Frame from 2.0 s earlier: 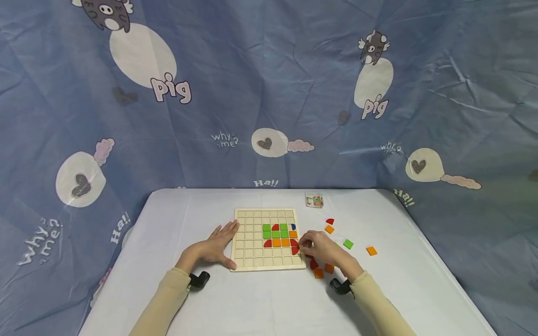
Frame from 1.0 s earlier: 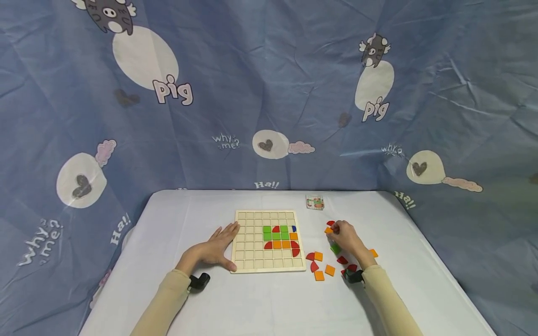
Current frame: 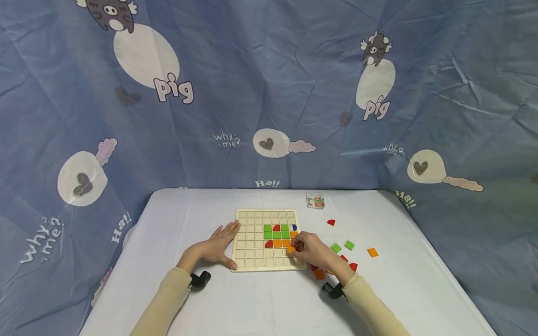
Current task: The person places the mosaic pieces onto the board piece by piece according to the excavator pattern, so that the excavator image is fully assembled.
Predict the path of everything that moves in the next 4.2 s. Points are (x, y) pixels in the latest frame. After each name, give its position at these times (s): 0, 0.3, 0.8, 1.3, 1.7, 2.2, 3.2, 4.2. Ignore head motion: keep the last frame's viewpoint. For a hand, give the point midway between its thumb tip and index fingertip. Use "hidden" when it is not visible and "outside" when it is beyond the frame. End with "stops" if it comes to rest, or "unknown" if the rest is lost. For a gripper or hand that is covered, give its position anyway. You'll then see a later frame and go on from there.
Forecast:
orange square tile: (319, 274) (319, 274) (319, 274) (319, 274) (319, 274) (319, 273) (318, 273) (291, 257)
right hand: (286, 251) (281, 254) (282, 253) (288, 251) (312, 255) (314, 274) (312, 275) (284, 259)

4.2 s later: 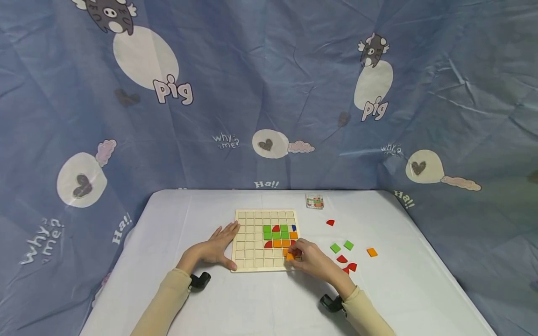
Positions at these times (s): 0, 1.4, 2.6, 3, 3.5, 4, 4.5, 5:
orange square tile: (290, 257) (277, 252) stops
red quarter-circle tile: (330, 223) (330, 223) (330, 223) (330, 223) (328, 222) (329, 220) (318, 223) (276, 249)
right hand: (283, 259) (271, 252) (283, 244) (318, 223) (323, 223) (322, 224) (310, 226) (270, 249)

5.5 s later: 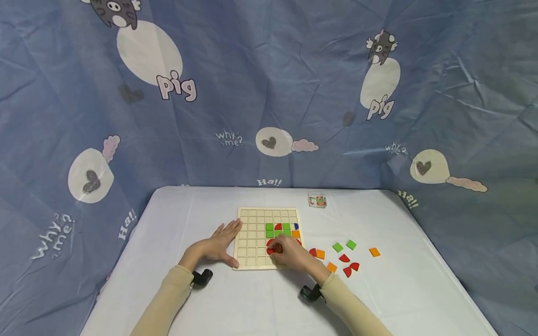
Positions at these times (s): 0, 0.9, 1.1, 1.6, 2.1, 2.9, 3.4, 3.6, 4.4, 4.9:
red quarter-circle tile: (355, 266) (355, 266) (355, 266) (355, 266) (355, 266) (354, 264) (319, 243) (304, 235) (271, 219) (271, 219)
right hand: (265, 253) (265, 251) (264, 251) (293, 254) (343, 264) (349, 265) (315, 244) (299, 236) (266, 219) (266, 220)

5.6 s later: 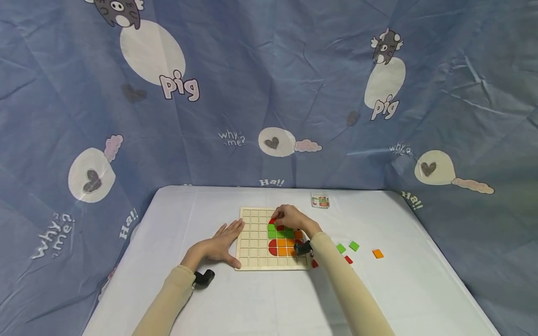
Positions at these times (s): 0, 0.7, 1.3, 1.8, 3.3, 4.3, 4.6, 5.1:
orange square tile: (377, 253) (377, 253) (377, 253) (377, 253) (380, 251) (295, 221) (283, 219) (280, 219)
right hand: (267, 222) (267, 220) (267, 220) (270, 219) (374, 253) (289, 222) (277, 219) (273, 219)

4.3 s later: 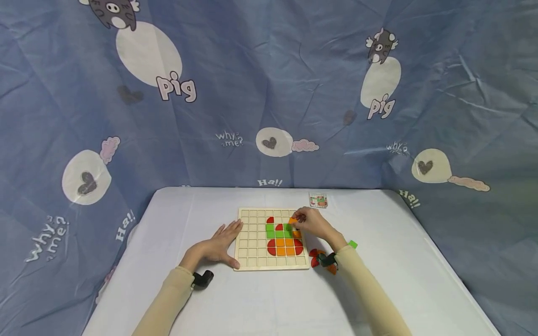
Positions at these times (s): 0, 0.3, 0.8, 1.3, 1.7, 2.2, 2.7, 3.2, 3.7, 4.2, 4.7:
orange square tile: (293, 221) (281, 219) stops
red quarter-circle tile: (349, 273) (349, 273) (349, 273) (349, 273) (349, 273) (349, 273) (352, 269) (351, 268) (325, 239) (292, 216) (288, 218)
right hand: (287, 222) (275, 219) (272, 220) (274, 217) (297, 223) (338, 262) (346, 272) (343, 269) (317, 242) (285, 219) (280, 220)

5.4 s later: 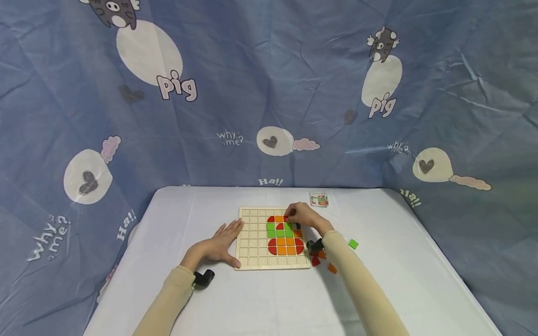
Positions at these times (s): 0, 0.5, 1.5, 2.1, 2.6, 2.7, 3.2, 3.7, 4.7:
orange square tile: (322, 255) (322, 255) (322, 255) (322, 255) (322, 255) (322, 255) (322, 255) (322, 252) (289, 229)
right hand: (280, 219) (297, 220) (333, 244) (335, 246) (334, 246) (334, 245) (335, 246) (318, 252) (283, 230)

